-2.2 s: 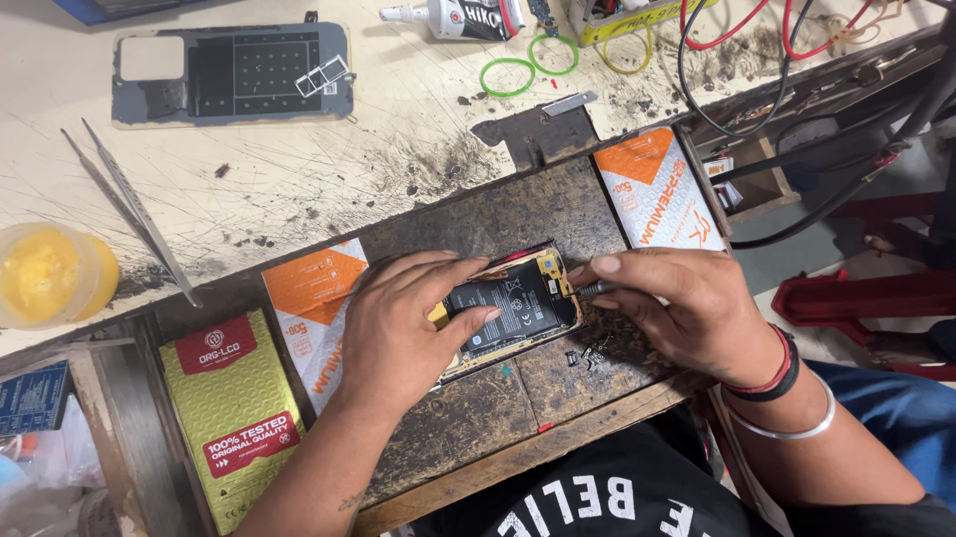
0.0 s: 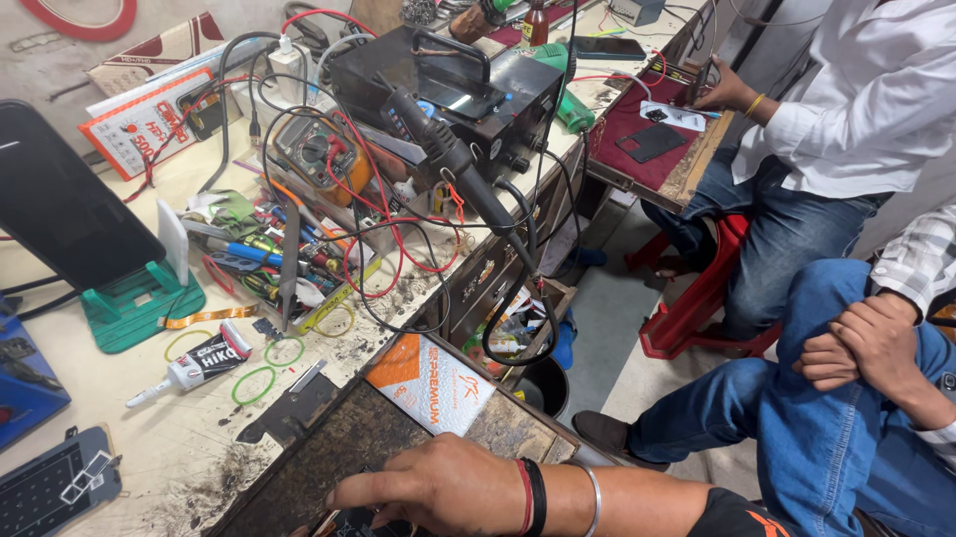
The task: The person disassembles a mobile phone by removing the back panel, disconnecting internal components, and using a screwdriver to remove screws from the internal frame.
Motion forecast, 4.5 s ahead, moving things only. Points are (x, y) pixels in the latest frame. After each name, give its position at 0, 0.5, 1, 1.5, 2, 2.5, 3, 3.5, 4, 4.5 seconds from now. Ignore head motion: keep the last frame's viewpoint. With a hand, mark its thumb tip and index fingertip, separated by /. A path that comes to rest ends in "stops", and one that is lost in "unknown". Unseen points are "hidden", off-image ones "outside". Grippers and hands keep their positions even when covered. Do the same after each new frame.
silver precision screwdriver: hidden hidden hidden hidden hidden hidden hidden (366, 502) (271, 480) (200, 465)
opened yellow phone with exposed battery: hidden hidden (349, 527) outside outside outside outside outside stops
right hand: (391, 525)/(338, 501) (388, 519)/(335, 496) (378, 520)/(333, 493) (377, 524)/(326, 501) (382, 518)/(340, 486) (379, 519)/(333, 494) (395, 525)/(352, 501) (381, 510)/(342, 475) (270, 503)/(268, 448) (196, 488)/(200, 434)

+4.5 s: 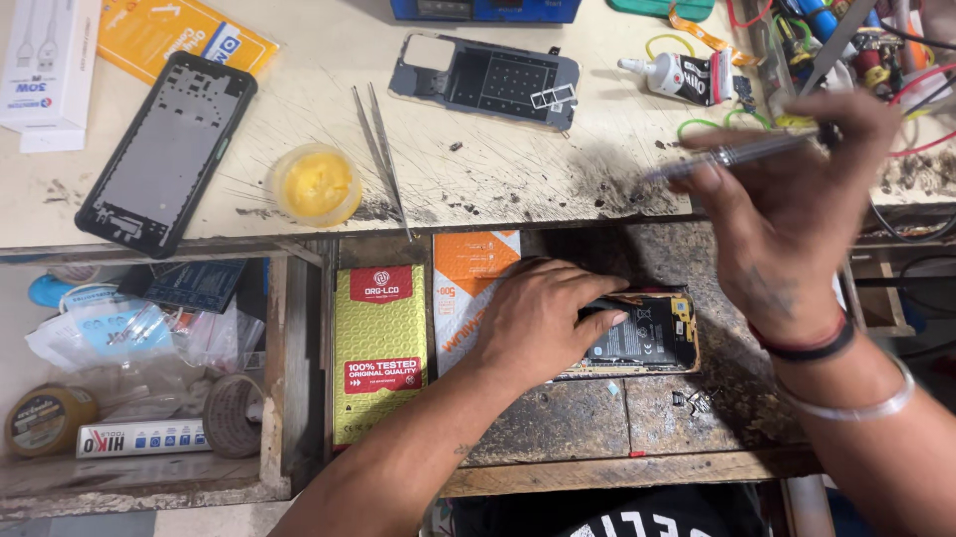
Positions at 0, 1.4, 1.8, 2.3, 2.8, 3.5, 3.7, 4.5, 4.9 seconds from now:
silver precision screwdriver: (735, 155) (710, 154) (727, 248) (729, 249) (734, 252) (732, 253) (735, 254) (731, 259) (715, 262)
left hand: (622, 319)/(617, 284) (613, 302)/(602, 258) (513, 282)/(520, 248) (494, 264)/(493, 257) (497, 259)/(493, 253) (504, 251)/(508, 245) stops
right hand: (695, 170)/(788, 126) (683, 167)/(763, 105) (709, 258)/(761, 195) (712, 267)/(750, 209) (714, 269)/(754, 214) (711, 270)/(753, 213) (713, 269)/(755, 218) (706, 275)/(744, 226) (685, 281)/(727, 232)

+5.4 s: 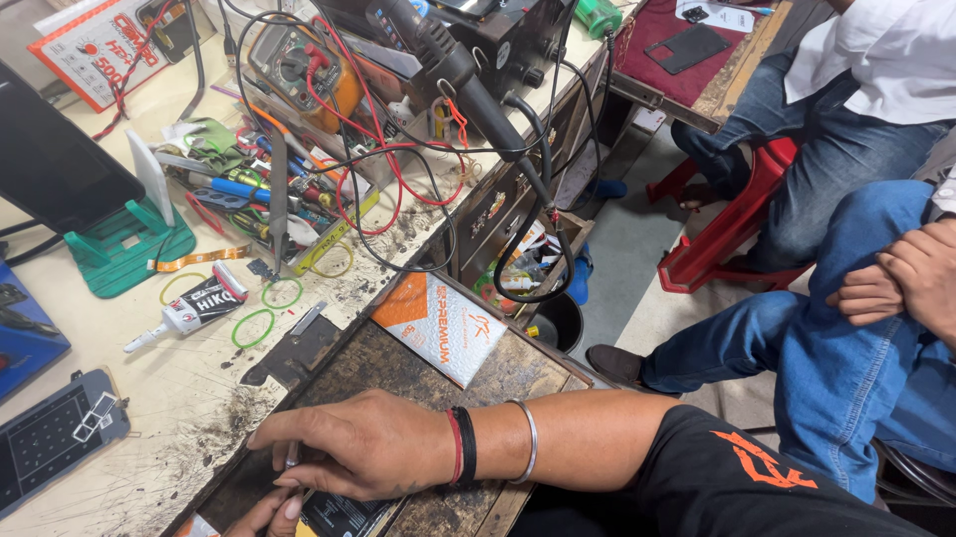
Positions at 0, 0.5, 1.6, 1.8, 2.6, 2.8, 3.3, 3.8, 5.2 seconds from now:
silver precision screwdriver: (293, 453) (297, 440) (297, 433) (290, 432) (285, 428) (286, 439) (296, 432) (296, 427) (302, 407)
left hand: (289, 494)/(283, 478) (304, 495)/(288, 463) (298, 498)/(272, 472) (293, 501)/(267, 476) (296, 495)/(266, 462) (271, 514)/(248, 481) outside unknown
right hand: (290, 487)/(270, 441) (292, 464)/(275, 410) (292, 458)/(268, 398) (285, 459)/(265, 401) (284, 442)/(265, 382) (286, 448)/(267, 386) (295, 438)/(277, 368) (296, 439)/(277, 367) (301, 419)/(295, 349)

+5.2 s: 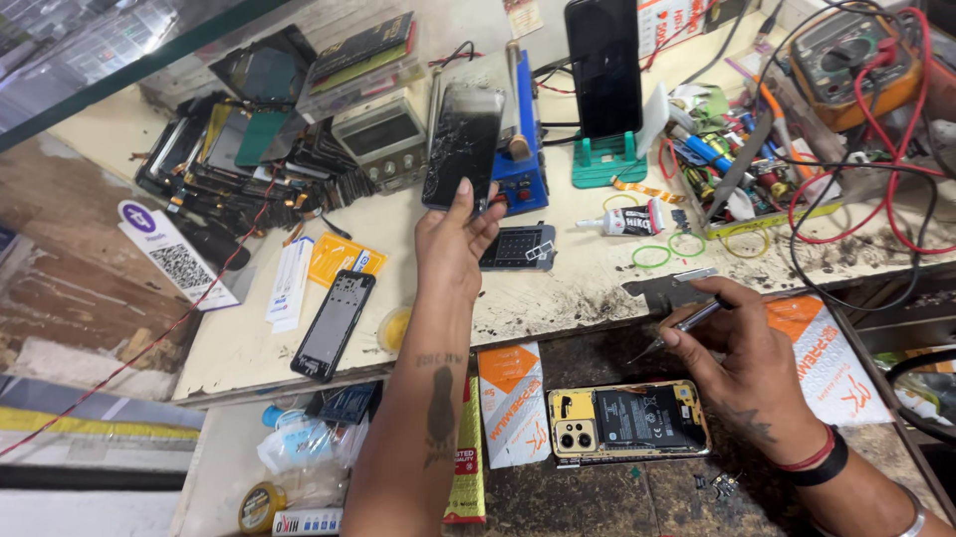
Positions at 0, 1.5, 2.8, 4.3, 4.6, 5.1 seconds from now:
silver precision screwdriver: (680, 328) (703, 323) (736, 363) (701, 393) (709, 382) (704, 396)
opened yellow phone with exposed battery: (627, 419) (628, 430) (644, 433) (639, 430) stops
left hand: (465, 185)/(478, 188) (589, 394)/(585, 383) (621, 478)/(618, 389) stops
right hand: (672, 336)/(706, 286) (692, 332)/(730, 277) (715, 376)/(730, 323) (705, 409)/(695, 368) stops

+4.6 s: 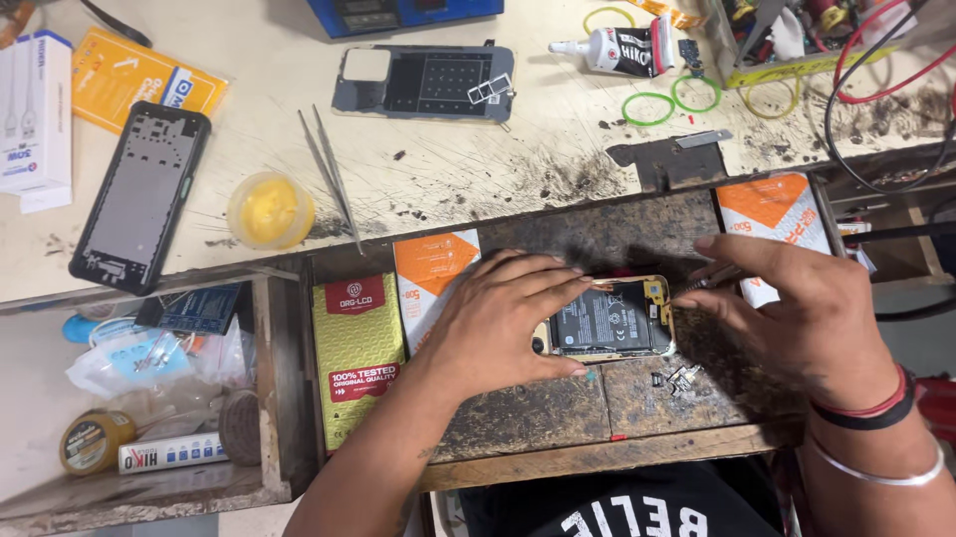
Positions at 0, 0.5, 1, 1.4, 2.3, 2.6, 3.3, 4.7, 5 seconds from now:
silver precision screwdriver: (714, 279) (699, 292) (702, 290) (700, 283) (520, 47) (491, 35) (664, 169) (636, 230) (636, 239)
left hand: (581, 376)/(583, 281) (577, 376)/(580, 282) (578, 374)/(581, 279) (576, 377)/(582, 280) (575, 383)/(578, 281) (578, 383)/(578, 284) (572, 295)/(555, 243) (571, 283)/(563, 263) (570, 283)/(557, 270)
right hand: (696, 304)/(701, 257) (698, 306)/(700, 258) (691, 309)/(700, 256) (697, 306)/(697, 250) (496, 69)/(543, 3) (471, 52)/outside (642, 184)/(703, 113) (626, 245)/(667, 180) (622, 254)/(666, 188)

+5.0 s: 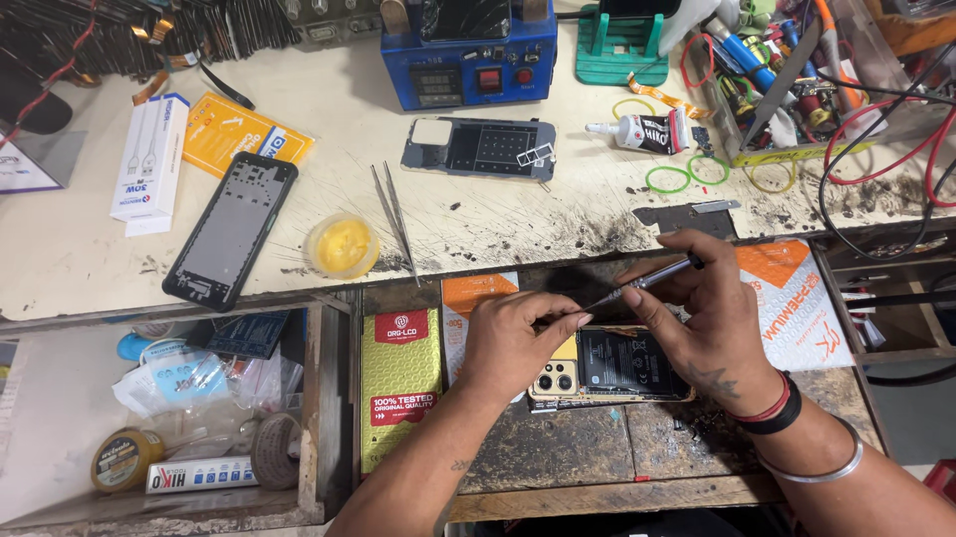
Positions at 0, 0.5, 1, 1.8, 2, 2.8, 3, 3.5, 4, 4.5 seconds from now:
silver precision screwdriver: (645, 280) (648, 299) (766, 295) (770, 372) (760, 377) (728, 387) (726, 392) (729, 384) (734, 390) (722, 345)
left hand: (587, 319)/(574, 308) (595, 325)/(581, 311) (612, 362)/(598, 299) (610, 410)/(609, 326) (608, 410)/(608, 328) stops
right hand: (633, 294)/(671, 238) (633, 308)/(666, 258) (739, 310)/(815, 259) (744, 377)/(794, 325) (732, 382)/(781, 338) (726, 406)/(732, 361) (729, 407)/(737, 361) (729, 404)/(747, 357) (730, 402)/(734, 361) (716, 360)/(742, 303)

